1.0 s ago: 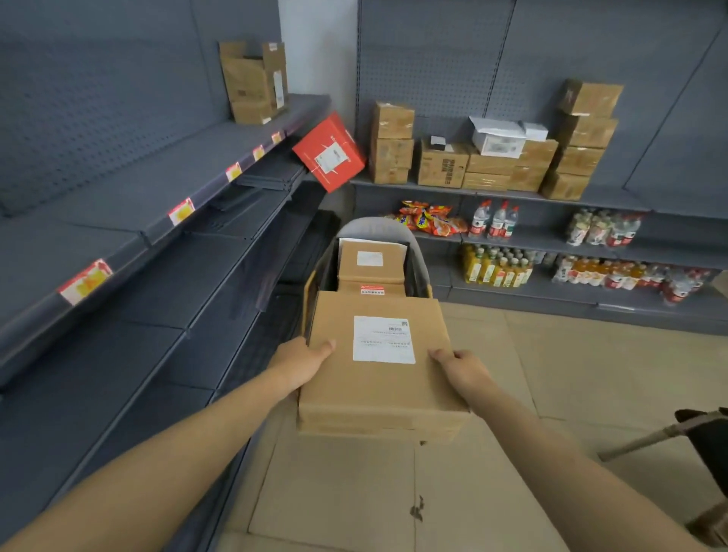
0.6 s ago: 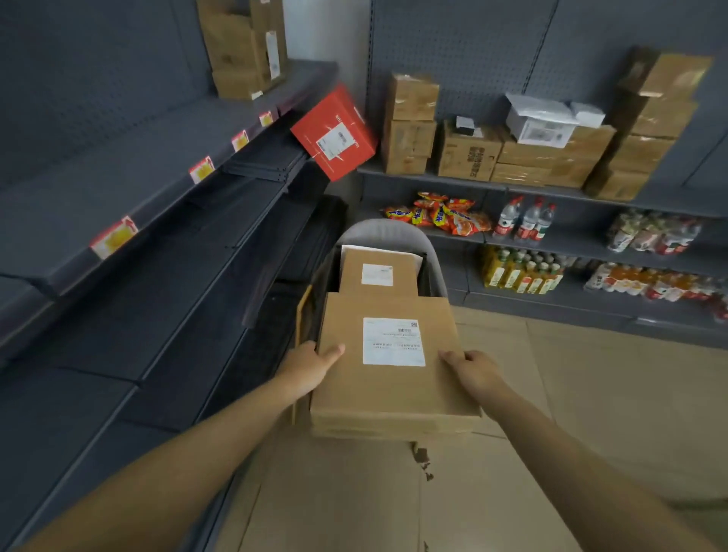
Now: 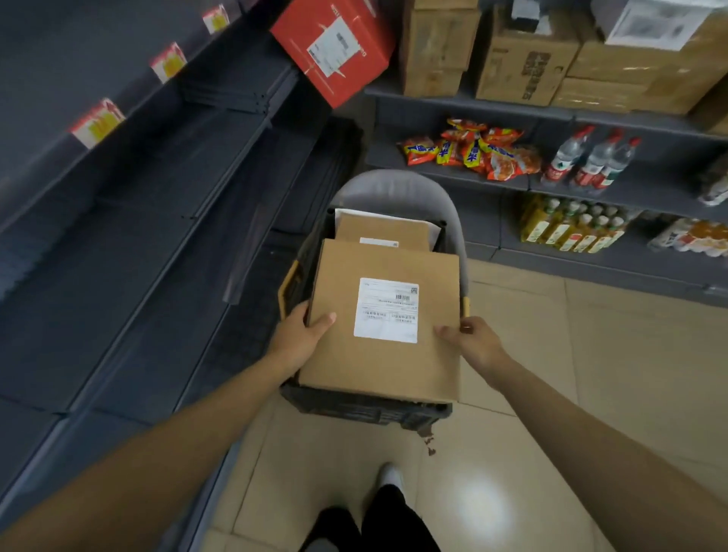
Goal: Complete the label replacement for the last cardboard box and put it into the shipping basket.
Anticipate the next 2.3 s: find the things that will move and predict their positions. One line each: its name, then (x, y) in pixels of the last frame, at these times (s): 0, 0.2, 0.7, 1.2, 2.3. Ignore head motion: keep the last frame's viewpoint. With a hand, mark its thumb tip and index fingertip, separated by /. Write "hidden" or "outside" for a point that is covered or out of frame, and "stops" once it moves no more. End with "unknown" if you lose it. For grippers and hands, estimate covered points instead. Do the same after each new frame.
flat cardboard box with white label: (383, 320) (383, 313) (378, 336) (364, 352) (368, 363)
left hand: (335, 309)/(323, 299) (337, 306)/(321, 290) (306, 340)/(308, 321) (299, 304)/(316, 324) (325, 327)/(317, 337)
right hand: (435, 324)/(452, 323) (430, 326)/(450, 319) (447, 360)/(437, 351) (432, 330)/(422, 353) (405, 360)/(416, 358)

